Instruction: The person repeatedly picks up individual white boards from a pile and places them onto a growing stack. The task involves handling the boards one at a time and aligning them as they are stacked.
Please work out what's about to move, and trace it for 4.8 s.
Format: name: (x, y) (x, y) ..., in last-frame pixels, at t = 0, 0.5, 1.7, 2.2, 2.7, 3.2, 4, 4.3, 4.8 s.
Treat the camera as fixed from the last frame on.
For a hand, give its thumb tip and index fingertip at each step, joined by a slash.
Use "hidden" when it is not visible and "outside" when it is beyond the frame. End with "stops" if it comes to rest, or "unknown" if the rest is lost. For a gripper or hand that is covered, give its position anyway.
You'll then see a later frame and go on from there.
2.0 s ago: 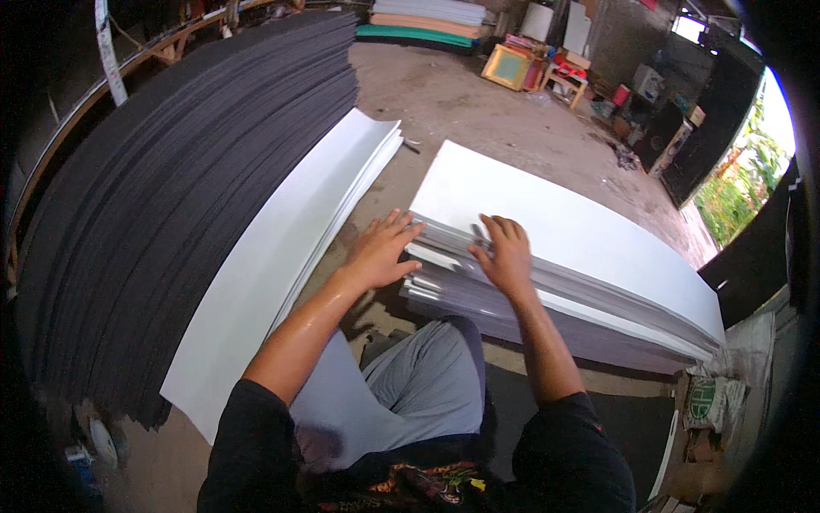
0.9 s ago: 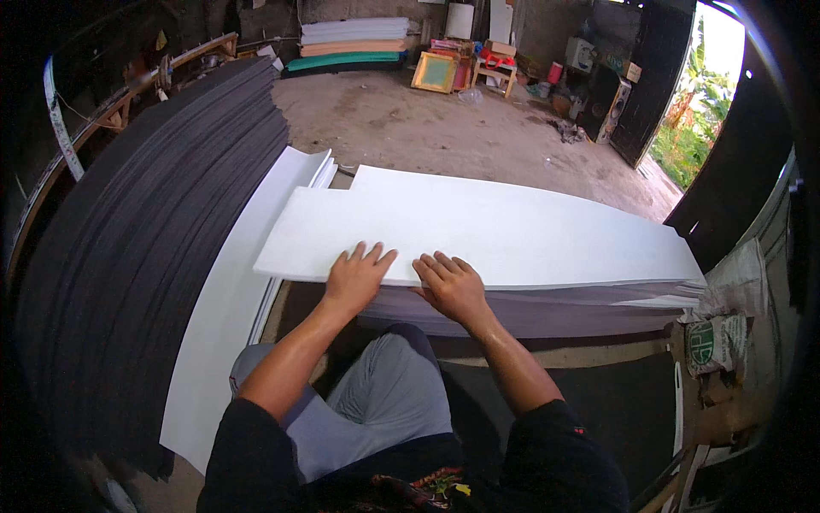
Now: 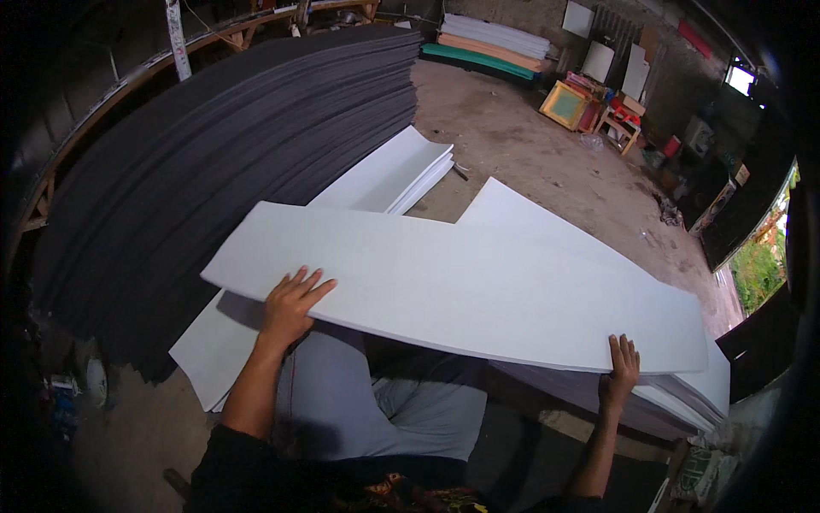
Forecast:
long white foam board: (455, 285) (362, 281) (288, 276) (289, 275) (290, 269) (291, 271) (271, 284) (282, 277) (303, 243)
left hand: (305, 309)/(334, 281) (221, 371)/(221, 340) (255, 385)/(247, 363) (261, 371)/(254, 350) (284, 359)/(262, 336) (290, 351)/(270, 330) (293, 351)/(268, 325) (292, 352)/(268, 327) (316, 292)/(306, 275)
right hand: (619, 369)/(614, 337) (526, 280)/(515, 259) (359, 258)/(366, 239) (359, 260)/(378, 241) (358, 257)/(378, 237) (357, 257)/(371, 238) (332, 293)/(321, 272) (331, 297)/(320, 276) (339, 278)/(336, 248)

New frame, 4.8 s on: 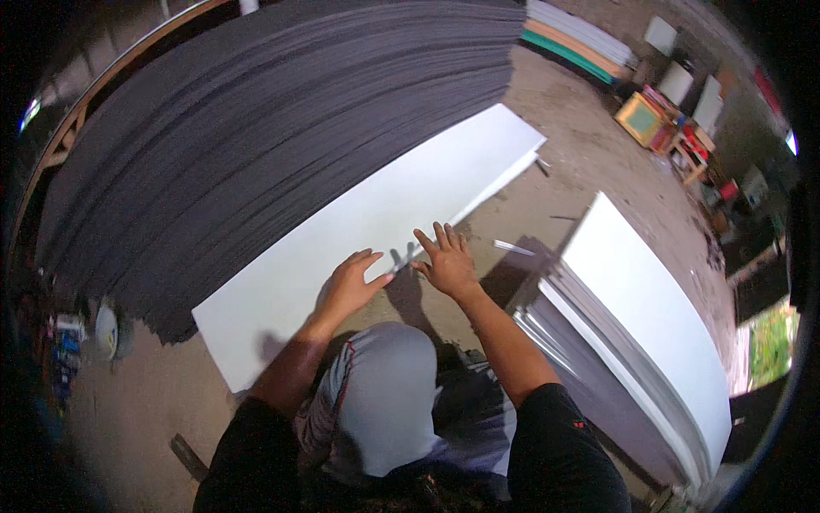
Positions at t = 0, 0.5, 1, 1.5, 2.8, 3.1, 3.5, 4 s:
long white foam board: (662, 308) (662, 308) (662, 328) (629, 336) (518, 292) (430, 287) (371, 261) (344, 244)
left hand: (390, 277)/(378, 254) (548, 307)/(559, 273) (562, 303)/(583, 271) (514, 291)/(548, 278) (301, 331)/(334, 298) (250, 374)/(263, 337) (237, 391)/(230, 362) (279, 358)/(269, 333)
right hand: (415, 263)/(417, 229) (595, 319)/(624, 289) (609, 315)/(622, 294) (613, 371)/(624, 346) (636, 351)/(635, 325) (605, 292)/(599, 271) (519, 226)/(493, 207) (459, 202)/(444, 181)

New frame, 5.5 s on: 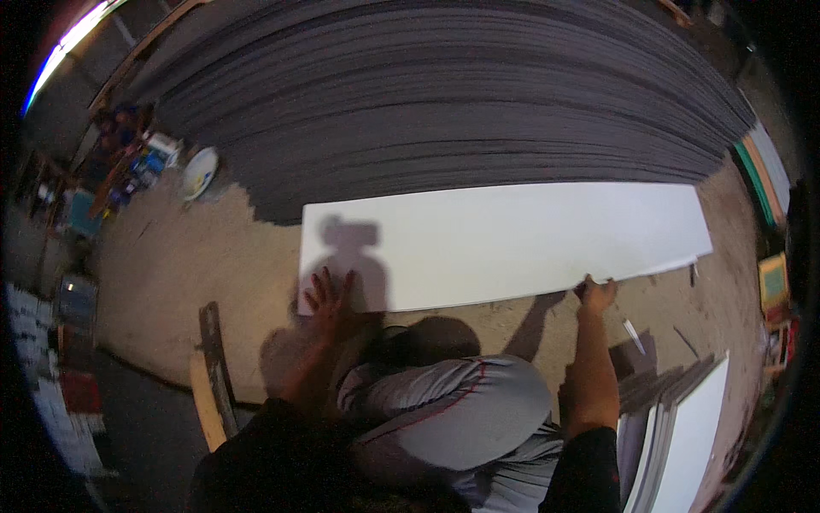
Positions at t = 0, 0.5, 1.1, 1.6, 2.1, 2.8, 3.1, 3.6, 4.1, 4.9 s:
long white foam board: (506, 241) (504, 242) (538, 241) (540, 234) (585, 254) stops
long white foam board: (694, 436) (694, 436) (694, 436) (694, 436) (694, 436) (651, 493) (653, 475) (668, 476) (647, 470) (594, 329)
left hand: (369, 312)/(350, 274) (357, 317)/(328, 277) (353, 310)/(324, 270) (444, 304)/(432, 256) (628, 425)/(660, 394) (639, 402)/(666, 408) (608, 376)/(644, 379) (662, 387)/(675, 392) (554, 340)/(607, 352) (319, 298)/(355, 278)
right hand: (588, 275)/(604, 269) (589, 276)/(609, 273) (579, 280)/(607, 277) (586, 283)/(615, 270) (643, 473)/(671, 463) outside outside outside outside (679, 403)/(690, 380)

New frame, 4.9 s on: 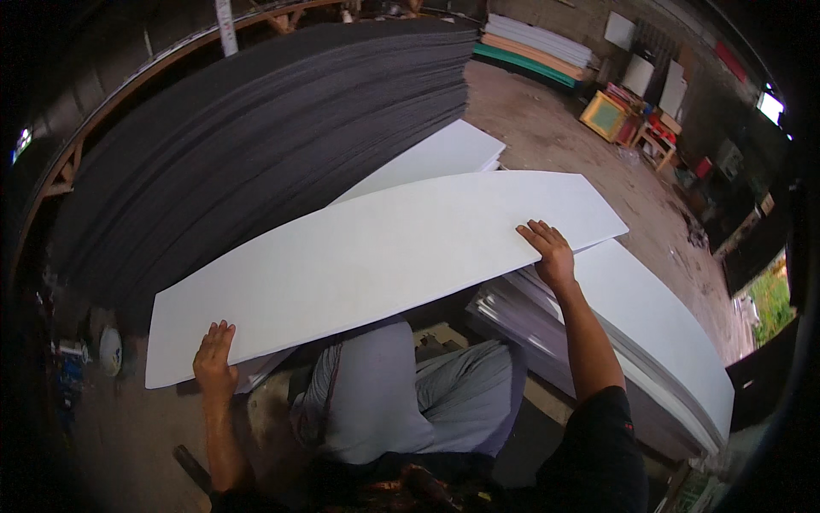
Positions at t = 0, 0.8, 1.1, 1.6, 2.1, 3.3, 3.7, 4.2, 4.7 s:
long white foam board: (384, 256) (322, 264) (325, 273) (330, 257) (312, 270) (324, 256) (338, 240) (336, 235) (370, 222)
left hand: (221, 358)/(229, 327) (242, 383)/(236, 365) (273, 378)/(263, 356) (304, 340)/(293, 314) (323, 331)/(307, 306) (301, 356)/(282, 331) (296, 357)/(279, 333) (298, 352)/(282, 328) (392, 277)/(387, 253)
right hand: (535, 248)/(520, 227) (422, 217)/(401, 206) (396, 269)/(379, 254) (393, 264)/(385, 245) (383, 272)/(366, 259) (392, 267)/(377, 254) (391, 264)/(377, 254) (383, 271)/(367, 257) (419, 267)/(418, 235)

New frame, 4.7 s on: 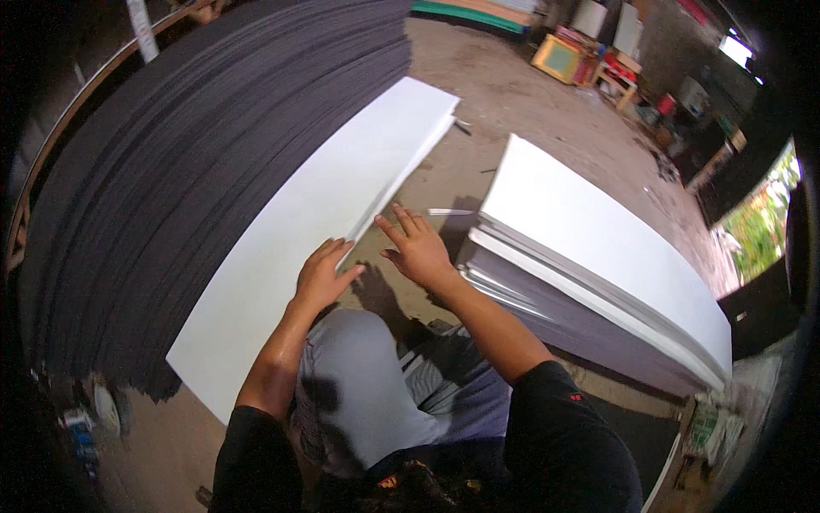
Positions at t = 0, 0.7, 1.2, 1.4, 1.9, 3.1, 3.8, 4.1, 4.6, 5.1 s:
long white foam board: (615, 244) (627, 263) (592, 274) (583, 273) (531, 290) (259, 261) (274, 258) (276, 249) (274, 247) (253, 272)
left hand: (359, 268)/(349, 241) (514, 276)/(543, 245) (418, 271)/(448, 242) (461, 279)/(490, 257) (350, 325)/(385, 289) (231, 407)/(215, 387) (270, 374)/(253, 347) (281, 348)/(264, 319) (276, 374)/(254, 353) (285, 361)/(263, 342)
right hand: (387, 251)/(379, 216) (548, 272)/(550, 245) (599, 314)/(602, 295) (586, 311)/(588, 291) (642, 341)/(643, 322) (427, 166)/(399, 157) (364, 241)/(339, 227) (347, 265)/(322, 248) (355, 242)/(330, 233) (361, 232)/(343, 224)

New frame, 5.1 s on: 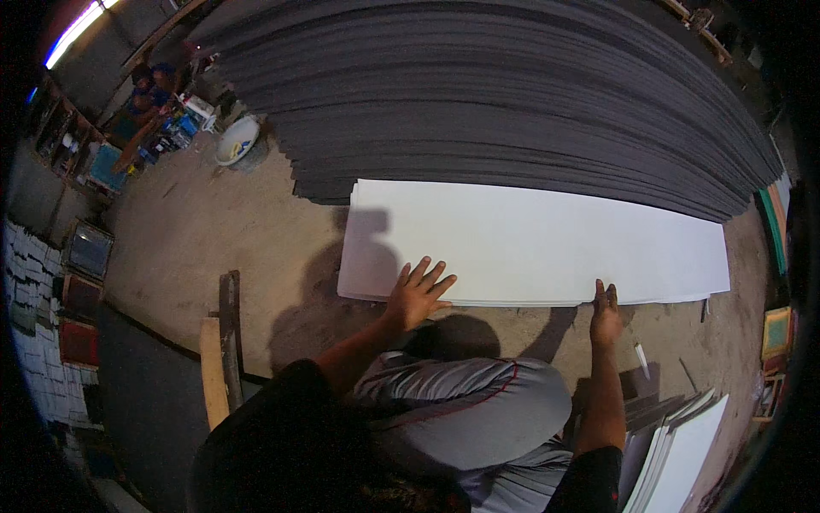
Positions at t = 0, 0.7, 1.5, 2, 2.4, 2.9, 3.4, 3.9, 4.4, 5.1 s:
long white foam board: (538, 246) (561, 254) (583, 257) (650, 313) stops
long white foam board: (692, 462) (692, 462) (692, 462) (692, 462) (692, 462) hidden hidden outside outside (568, 326)
left hand: (447, 307)/(454, 277) (434, 303)/(439, 271) (425, 294)/(430, 266) (578, 336)/(593, 307) (634, 452)/(659, 435) (635, 470)/(664, 468) (609, 396)/(641, 408) (593, 415)/(626, 432) (509, 381)/(569, 390) (361, 310)/(391, 287)
right hand: (599, 301)/(599, 280) (578, 302)/(596, 281) (571, 302)/(602, 287) (613, 337)/(648, 322) (634, 485)/(660, 483) (637, 490)/(651, 489) outside outside outside (665, 381)/(670, 354)

